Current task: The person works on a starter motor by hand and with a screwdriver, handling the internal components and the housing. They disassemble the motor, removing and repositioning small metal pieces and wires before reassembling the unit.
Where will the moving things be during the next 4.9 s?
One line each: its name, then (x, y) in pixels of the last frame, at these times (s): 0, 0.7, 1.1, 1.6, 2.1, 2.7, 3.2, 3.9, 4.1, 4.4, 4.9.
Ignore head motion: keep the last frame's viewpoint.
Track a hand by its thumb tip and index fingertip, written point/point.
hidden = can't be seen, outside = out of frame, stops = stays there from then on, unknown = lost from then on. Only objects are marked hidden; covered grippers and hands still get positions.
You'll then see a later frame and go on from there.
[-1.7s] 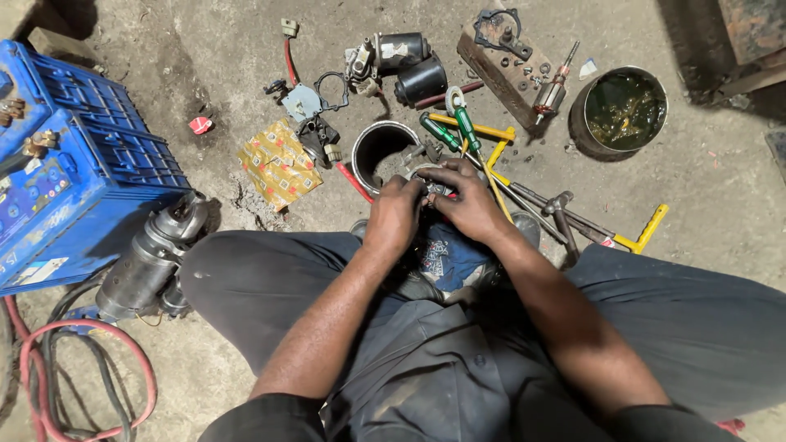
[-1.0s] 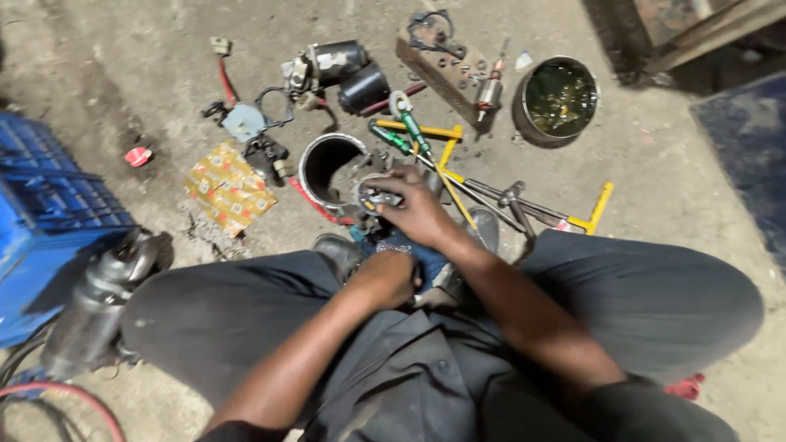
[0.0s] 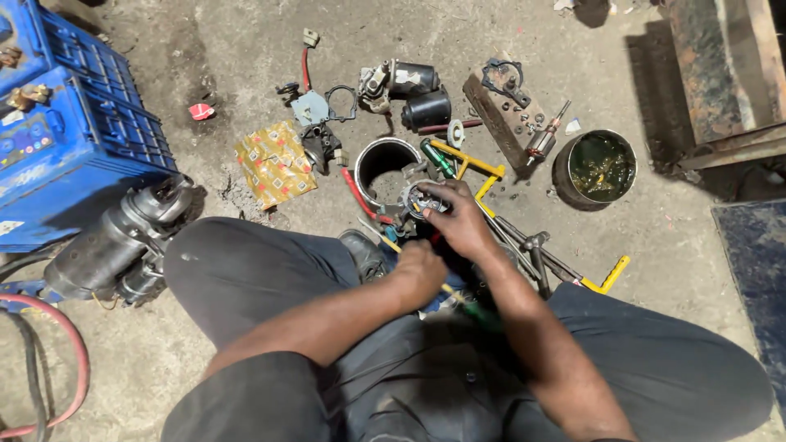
long green-handled screwdriver with yellow shaft: (445, 289) (236, 223) (343, 241) (358, 241) (369, 245) (385, 245) (391, 229) (389, 236) (382, 225) (390, 233) (390, 218)
left hand: (429, 276)/(425, 271) (332, 206)/(328, 192) (398, 225)/(388, 212) (409, 223)/(398, 212) (413, 223)/(404, 211) (426, 230)/(410, 211) (422, 226)/(409, 205) (425, 230)/(406, 193) (412, 226)/(395, 195) (426, 232)/(405, 196) (407, 229)/(392, 192)

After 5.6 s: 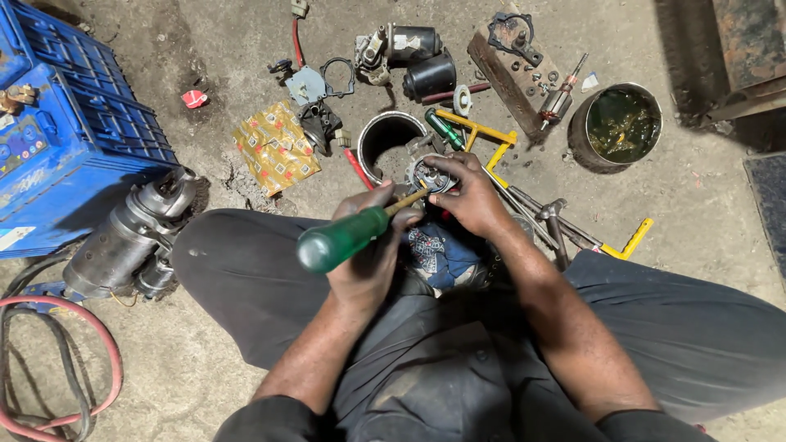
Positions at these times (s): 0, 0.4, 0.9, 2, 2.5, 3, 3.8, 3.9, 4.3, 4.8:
long green-handled screwdriver with yellow shaft: (387, 212) (384, 211) (384, 215) (394, 225) (384, 224) (388, 228) (399, 224) (399, 220) (372, 214) (411, 112)
left hand: (404, 216)/(388, 184) (405, 216)/(383, 186) (409, 219)/(383, 176) (418, 219)/(406, 195) (413, 219)/(406, 200) (422, 218)/(409, 204) (432, 218)/(408, 200) (433, 215)/(412, 199) (406, 202)/(394, 189) (410, 134)/(407, 124)
right hand: (430, 202)/(426, 158) (431, 202)/(427, 159) (430, 202)/(427, 159) (430, 202)/(427, 159) (430, 203)/(428, 159) (427, 202)/(427, 161) (431, 196)/(434, 157) (433, 196)/(435, 158) (435, 196)/(445, 152) (438, 194)/(452, 145)

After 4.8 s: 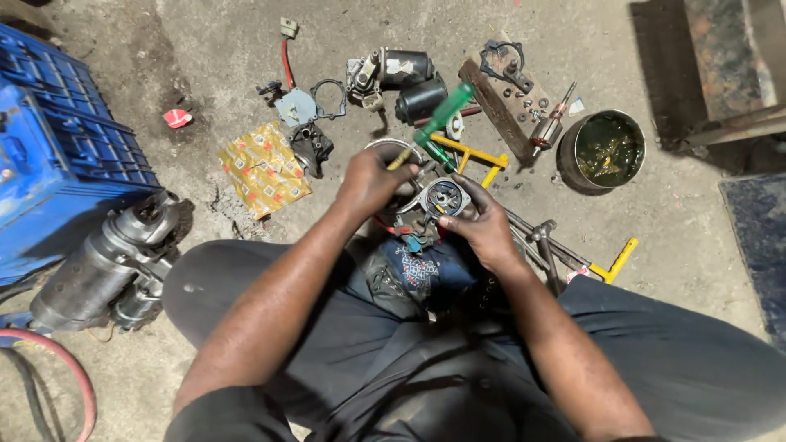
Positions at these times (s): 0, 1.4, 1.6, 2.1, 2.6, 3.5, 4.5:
long green-handled screwdriver with yellow shaft: (415, 144) (433, 161) (432, 162) (438, 167) (442, 176) (433, 177) (449, 173)
left hand: (413, 166)/(410, 155) (439, 194)/(426, 164) (439, 194)/(428, 170) (437, 195)/(429, 169) (441, 194)/(424, 172) (439, 197)/(427, 172) (445, 198)/(435, 181)
right hand: (440, 225)/(454, 176) (452, 204)/(454, 179) (451, 200)/(454, 179) (448, 202)/(453, 177) (451, 200)/(456, 179) (485, 184)/(489, 168) (541, 130)/(563, 114)

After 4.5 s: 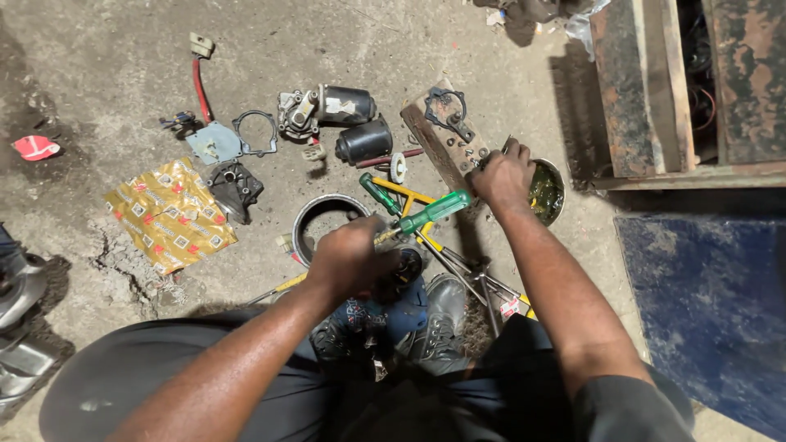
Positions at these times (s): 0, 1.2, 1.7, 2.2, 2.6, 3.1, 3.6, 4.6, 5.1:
long green-handled screwdriver with yellow shaft: (399, 228) (401, 228) (391, 216) (390, 214) (393, 212) (392, 213) (394, 213) (386, 205) (334, 159)
round metal motor housing with brush holder and wires: (395, 268) (398, 267) (399, 261) (395, 264) (395, 262) (396, 261) (395, 259) (395, 251) (387, 248)
left hand: (396, 257)/(382, 235) (397, 259)/(381, 241) (392, 250)/(379, 227) (395, 247)/(380, 223) (395, 246)/(378, 224) (395, 246)/(376, 225) (395, 247)/(375, 224) (392, 240)/(375, 220) (366, 198)/(353, 193)
right hand: (475, 174)/(494, 160) (474, 169)/(483, 160) (442, 219)/(446, 209) (406, 255)/(411, 244) (406, 253)/(414, 244) (408, 248)/(412, 240) (403, 243)/(405, 244) (401, 244)/(404, 225) (387, 241)/(391, 222)

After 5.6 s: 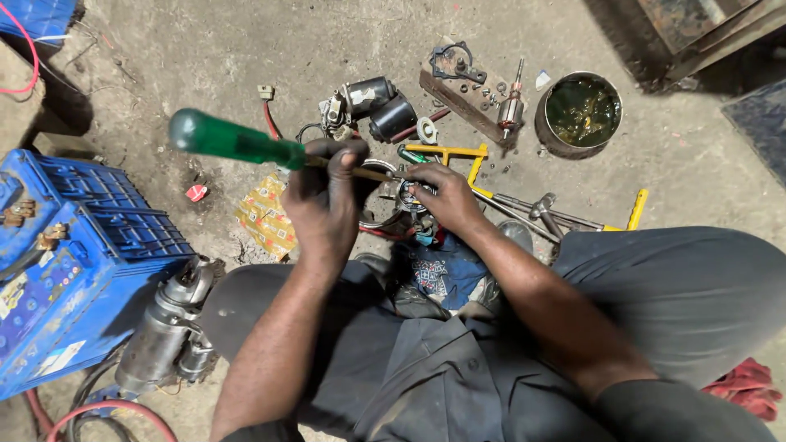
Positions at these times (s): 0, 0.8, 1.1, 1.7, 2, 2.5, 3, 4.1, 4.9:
long green-handled screwdriver with yellow shaft: (306, 160) (335, 154) (338, 156) (336, 156) (345, 159) (366, 165) (379, 162) (368, 161) (384, 169)
left hand: (347, 152)/(345, 147) (372, 151)/(367, 146) (372, 151)/(365, 148) (371, 154)/(365, 148) (376, 157)/(372, 150) (402, 170)/(373, 148) (389, 171)/(375, 126) (396, 167)/(363, 152) (394, 173)/(382, 153)

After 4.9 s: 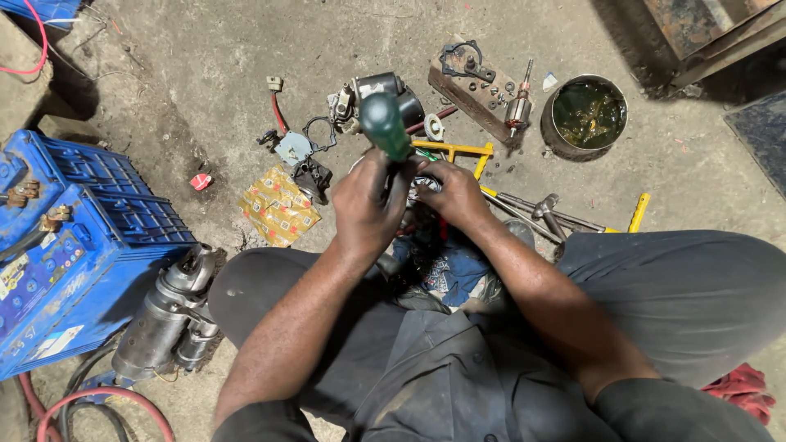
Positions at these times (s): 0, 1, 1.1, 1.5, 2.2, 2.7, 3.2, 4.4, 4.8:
long green-handled screwdriver with yellow shaft: (402, 157) (395, 157) (391, 156) (396, 161) (398, 143) (377, 139) (387, 145) (360, 149) (365, 160)
left hand: (411, 162)/(401, 141) (416, 159)/(387, 146) (414, 159)/(392, 137) (402, 167)/(392, 148) (406, 156)/(394, 135) (409, 150)/(389, 121) (415, 155)/(382, 142) (405, 143)/(336, 97) (361, 124)/(315, 92)

